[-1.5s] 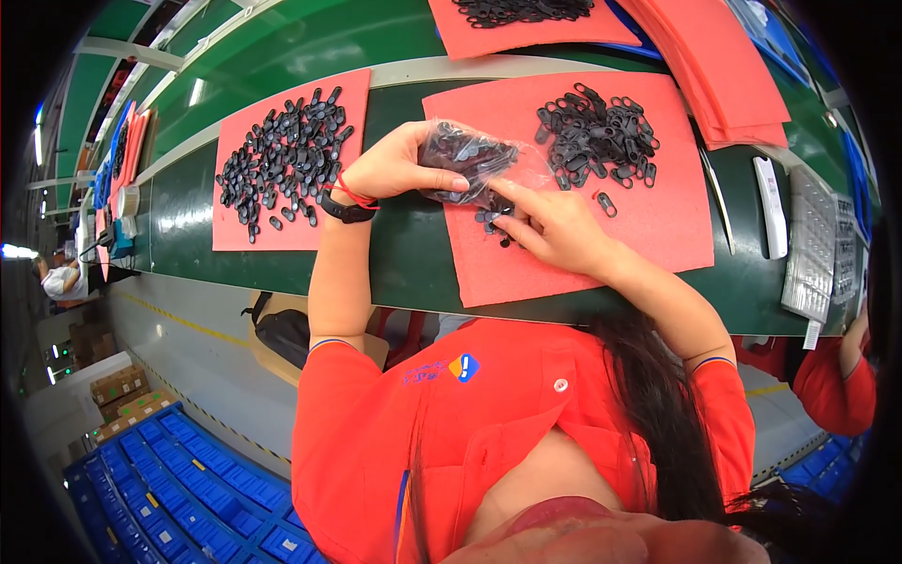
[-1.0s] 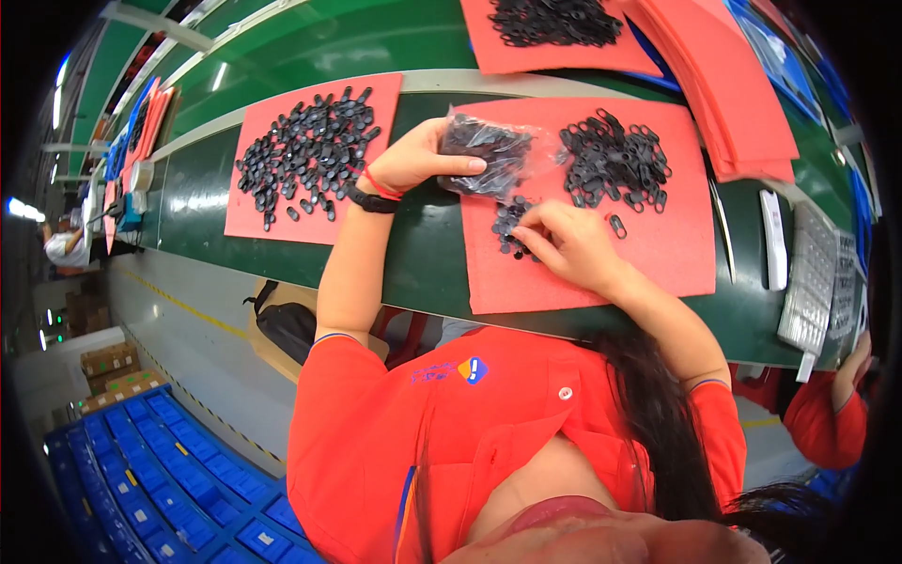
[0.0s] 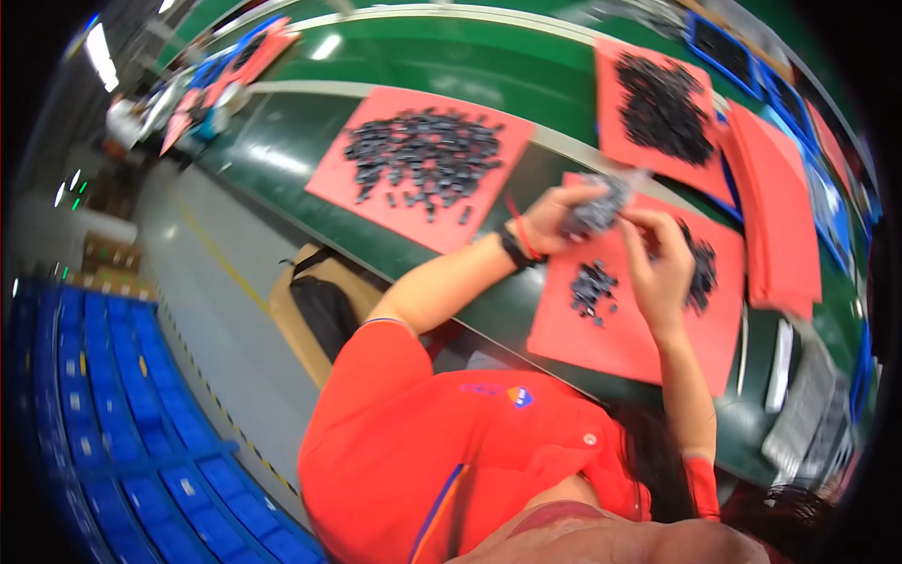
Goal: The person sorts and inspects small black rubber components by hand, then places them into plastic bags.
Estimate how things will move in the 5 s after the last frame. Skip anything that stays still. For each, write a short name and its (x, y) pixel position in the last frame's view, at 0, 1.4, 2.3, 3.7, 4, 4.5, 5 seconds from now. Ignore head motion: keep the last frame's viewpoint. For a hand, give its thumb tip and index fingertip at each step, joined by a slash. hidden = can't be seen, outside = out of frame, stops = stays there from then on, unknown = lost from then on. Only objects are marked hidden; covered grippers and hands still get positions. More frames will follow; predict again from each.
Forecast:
clear plastic bag of small dark discs: (598, 207) (606, 189) (596, 141) stops
left hand: (598, 183)/(617, 198) (588, 179)/(599, 160) (583, 166)/(582, 152) (634, 280)/(642, 268) (634, 287)/(642, 270) (634, 289)/(642, 274) (635, 291)/(644, 277)
right hand: (630, 225)/(632, 216) (637, 182)/(632, 166) (669, 298)/(671, 290) (647, 299)/(642, 295) stops

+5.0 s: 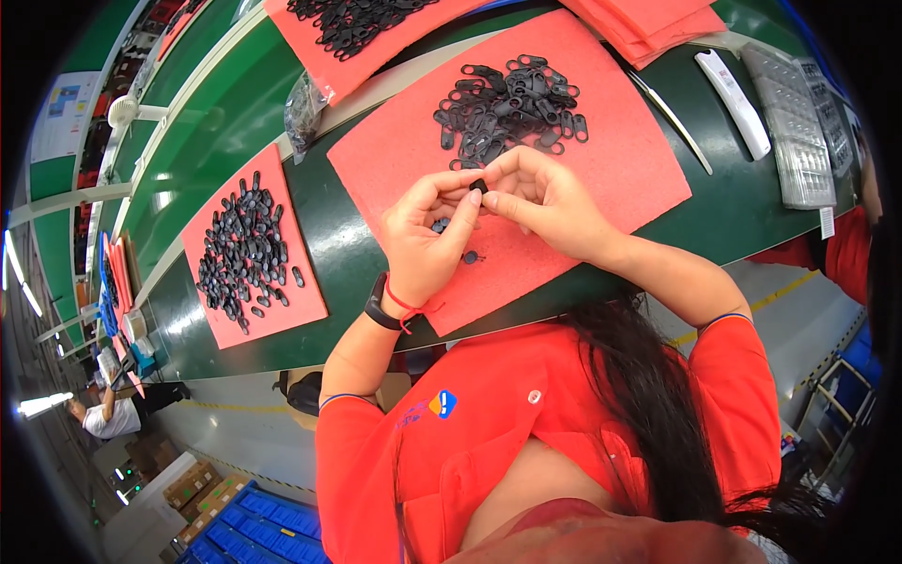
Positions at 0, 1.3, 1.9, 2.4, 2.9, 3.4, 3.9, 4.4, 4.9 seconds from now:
black oval rubber component: (478, 188) (481, 191) (489, 202) (494, 206) (497, 205) (498, 204) (495, 203) (500, 207) (495, 200)
left hand: (477, 195)/(475, 171) (475, 193)/(479, 172) (481, 200)/(486, 177) (488, 205)/(495, 184) (493, 205)/(498, 185) (492, 205)/(497, 184) (489, 204)/(494, 184) (493, 208)/(497, 189) (490, 201)/(495, 181)
right hand: (491, 197)/(490, 179) (496, 202)/(497, 176) (496, 198)/(501, 195) (500, 201)/(510, 201) (501, 203)/(514, 202) (502, 199)/(510, 197) stops

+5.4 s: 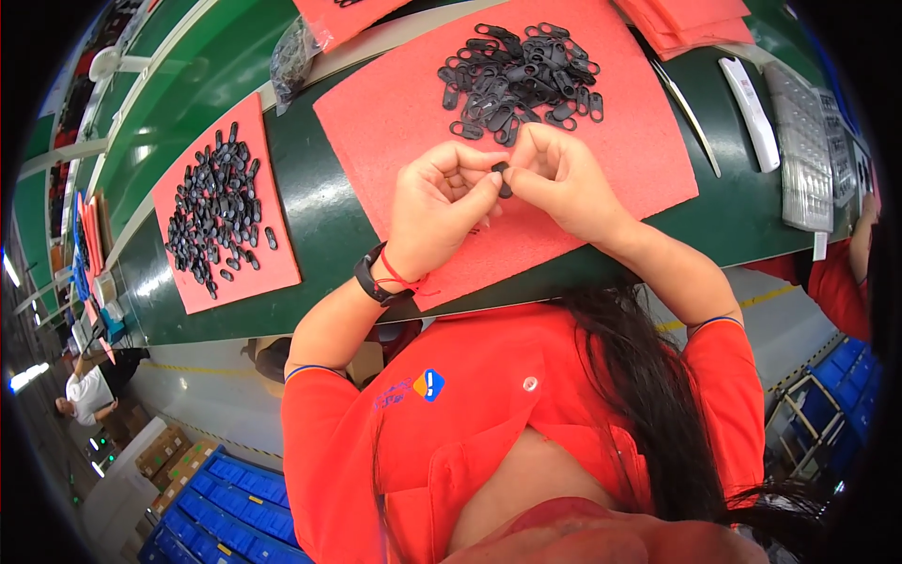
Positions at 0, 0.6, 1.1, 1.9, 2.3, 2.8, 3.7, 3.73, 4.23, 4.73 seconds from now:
black oval rubber component: hidden hidden hidden (470, 130) (478, 143) (485, 144) (488, 151) (488, 151) (486, 164) (493, 174)
small dark round disc: hidden (467, 227) (473, 214) (484, 193) (489, 171) (490, 158) hidden hidden hidden (497, 186)
left hand: (497, 179)/(499, 165) (214, 143)/(210, 137) (277, 124)/(269, 120) (458, 136)/(465, 116) (478, 145)/(478, 120) (479, 155)/(477, 127) (480, 160)/(485, 139) (480, 160)/(486, 139) (479, 161)/(483, 143) (486, 169)/(490, 155)
right hand: (506, 175)/(518, 175) (483, 226)/(482, 213) (486, 233)/(481, 220) (496, 187)/(492, 176) (503, 166)/(500, 157) (506, 155)/(504, 147) (502, 163)/(505, 143) (502, 164)/(505, 143) (499, 171)/(498, 160) (503, 169)/(506, 166)

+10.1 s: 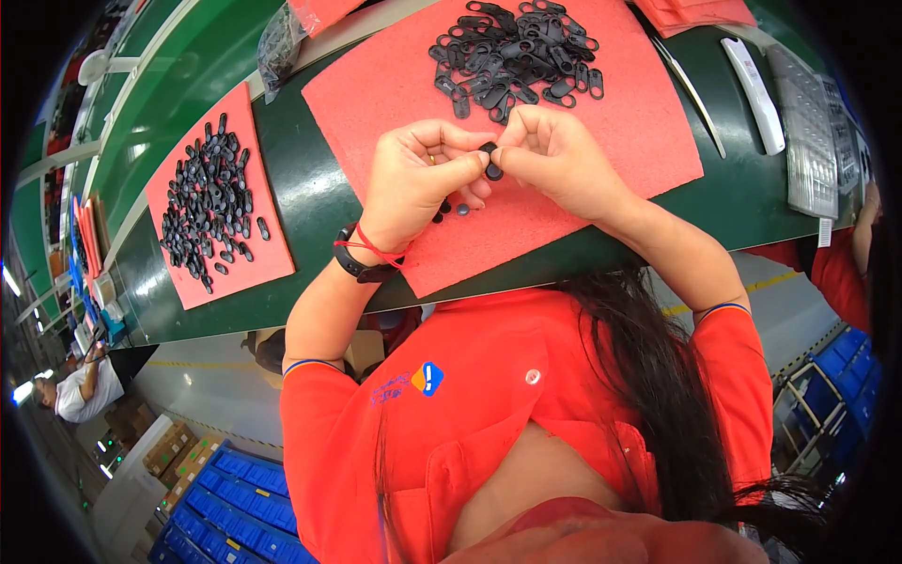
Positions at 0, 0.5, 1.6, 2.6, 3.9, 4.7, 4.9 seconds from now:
black oval rubber component: (490, 159) (487, 153) (201, 170) hidden hidden hidden hidden
black oval rubber component: hidden hidden hidden (434, 86) (506, 114) (494, 121) (492, 119)
small dark round disc: (462, 209) (462, 209) (466, 213) (461, 190) hidden hidden hidden
left hand: (481, 153)/(483, 145) (479, 147)/(483, 134) (203, 174)/(194, 169) (449, 88)/(435, 81) (506, 132)/(505, 109) (479, 113)/(472, 104) (482, 116)/(480, 102)
right hand: (496, 155)/(512, 155) (497, 151)/(503, 154) (483, 219)/(482, 200) (491, 180)/(480, 179) (537, 103)/(529, 94) (523, 113)/(522, 111) (518, 123)/(517, 121)

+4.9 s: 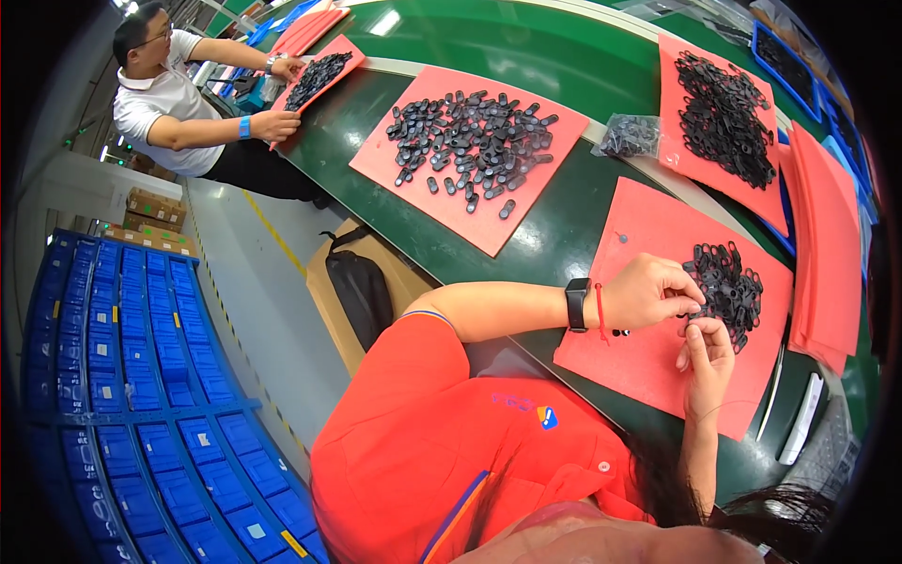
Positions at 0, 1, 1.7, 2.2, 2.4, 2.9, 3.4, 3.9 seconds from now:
left hand: (692, 307)/(697, 299) (690, 315)/(699, 307) (688, 318)/(699, 310) (686, 315)/(698, 309) (684, 313)/(695, 304) (677, 308)/(687, 296) stops

